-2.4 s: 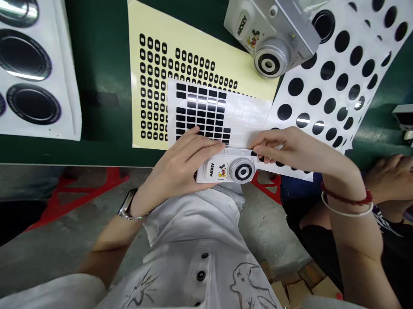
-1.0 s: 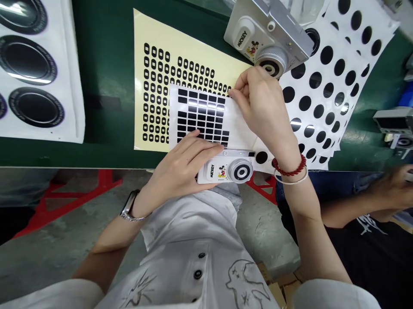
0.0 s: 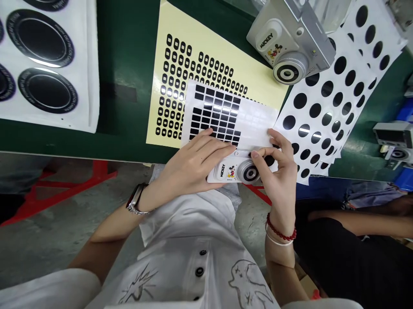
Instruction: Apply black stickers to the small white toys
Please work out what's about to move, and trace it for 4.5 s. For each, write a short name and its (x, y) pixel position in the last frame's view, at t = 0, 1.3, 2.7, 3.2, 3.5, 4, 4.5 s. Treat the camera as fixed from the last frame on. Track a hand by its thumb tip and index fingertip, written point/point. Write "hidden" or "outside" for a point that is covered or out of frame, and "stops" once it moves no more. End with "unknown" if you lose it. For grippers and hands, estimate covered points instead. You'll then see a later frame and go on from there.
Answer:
black lens ring sticker: (329, 48) (329, 48) (329, 48) (327, 51) (329, 52) (343, 45) (328, 136)
right hand: (253, 153)/(254, 160) (255, 159)/(251, 151) (342, 83)/(346, 79) (311, 60)/(322, 61) (311, 60)/(330, 54) (326, 44)/(354, 54) (337, 129)/(314, 142)

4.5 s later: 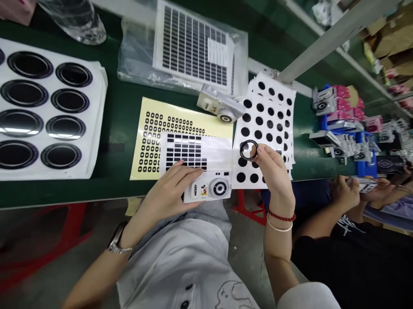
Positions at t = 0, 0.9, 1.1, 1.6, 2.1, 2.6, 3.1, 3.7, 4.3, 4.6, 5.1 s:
black lens ring sticker: (248, 150) (218, 190) (221, 190) (219, 190) (219, 189) (218, 188) (218, 187) (218, 185) (216, 186) (218, 188) (219, 188)
right hand: (257, 145)/(254, 156) (228, 183)/(229, 192) (230, 183)/(229, 191) (228, 183)/(228, 191) (227, 183)/(228, 189) (227, 182)/(230, 188) (228, 184)/(231, 182) (224, 191)/(220, 178) (221, 176)/(221, 179) (220, 194)/(219, 180) (241, 170)/(235, 172)

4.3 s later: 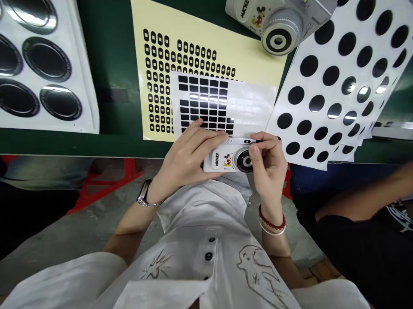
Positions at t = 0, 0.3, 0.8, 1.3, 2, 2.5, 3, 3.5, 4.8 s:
white Mickey toy camera: (279, 15) (279, 15) (279, 15) (279, 15) (279, 15) (279, 15) (279, 15) (262, 52) (214, 169)
white sheet of black rectangular stickers: (222, 111) (222, 111) (222, 111) (222, 111) (222, 111) (222, 111) (222, 134) (224, 124) (224, 124)
small black oval sticker: (247, 142) (247, 142) (248, 138) (248, 133) (248, 130) (245, 131) hidden hidden hidden
left hand: (229, 165)/(233, 137) (229, 167)/(233, 138) (230, 168)/(232, 133) (229, 164)/(231, 127) (228, 162)/(233, 128) (229, 166)/(231, 132) unknown
right hand: (253, 145)/(251, 150) (248, 168)/(248, 150) (286, 141)/(274, 141) (303, 161)/(291, 158) (256, 150)/(252, 139) (269, 132)/(260, 138) (270, 124)/(264, 123) (305, 43)/(284, 38) (226, 127)/(233, 130)

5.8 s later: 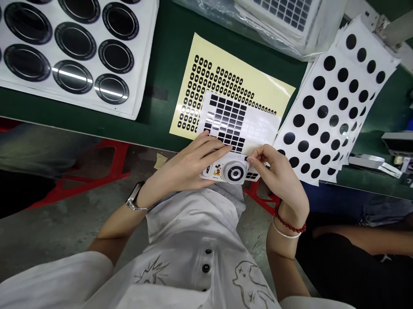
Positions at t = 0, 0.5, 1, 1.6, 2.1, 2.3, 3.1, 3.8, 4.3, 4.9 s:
small black oval sticker: (275, 113) (275, 113) (275, 113) (275, 113) (275, 113) (272, 112) (243, 151) (239, 152) stops
right hand: (248, 156)/(250, 164) (253, 150)/(248, 153) (249, 150)/(247, 157) (270, 147)/(263, 145) (274, 113)/(271, 115) (275, 116)/(274, 115) (244, 151)/(245, 158) (241, 150)/(244, 159) (246, 152)/(245, 154) (242, 151)/(237, 152)

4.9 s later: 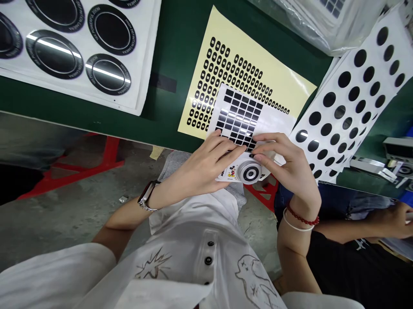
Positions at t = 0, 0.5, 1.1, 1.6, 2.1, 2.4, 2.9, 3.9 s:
white Mickey toy camera: (240, 168) (241, 167) (242, 169) (241, 167) (257, 164) (260, 149) (281, 129) (293, 135)
white sheet of black rectangular stickers: (251, 130) (251, 130) (251, 130) (251, 130) (251, 130) (248, 135) (257, 136) (246, 135)
white sheet of black ring stickers: (68, 36) (68, 36) (68, 36) (68, 36) (68, 36) (68, 36) (68, 36) outside
small black rectangular sticker: hidden hidden hidden (254, 154) (257, 152) (251, 136) (268, 114) hidden
small black oval sticker: (252, 154) (250, 153) (249, 153) (249, 154) (256, 150) (251, 134) hidden hidden
left hand: (233, 175)/(249, 150) (234, 172)/(250, 151) (235, 174)/(251, 150) (234, 172)/(249, 149) (240, 166)/(266, 144) (244, 157)/(265, 128) (260, 135)/(276, 96) unknown
right hand: (257, 154)/(251, 155) (252, 151)/(250, 156) (251, 154)/(250, 159) (282, 145)/(276, 145) (350, 110)/(358, 101) (337, 110)/(352, 93) (301, 157)/(315, 139) unknown

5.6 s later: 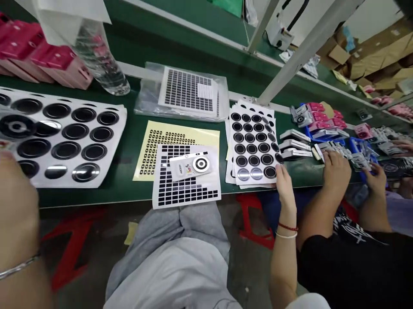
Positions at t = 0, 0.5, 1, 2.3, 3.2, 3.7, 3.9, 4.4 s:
white Mickey toy camera: (191, 166) (194, 164) (197, 178) stops
black lens ring sticker: (243, 174) (238, 173) (240, 175) (206, 182) stops
small black rectangular sticker: (205, 154) (204, 153) (216, 172) (221, 174) stops
small black oval sticker: (197, 155) (197, 155) (208, 172) (213, 175) stops
right hand: (319, 151)/(311, 150) (234, 175)/(241, 170) (233, 176)/(245, 174) (210, 174)/(213, 183) (210, 175)/(214, 183) (210, 174)/(213, 182) stops

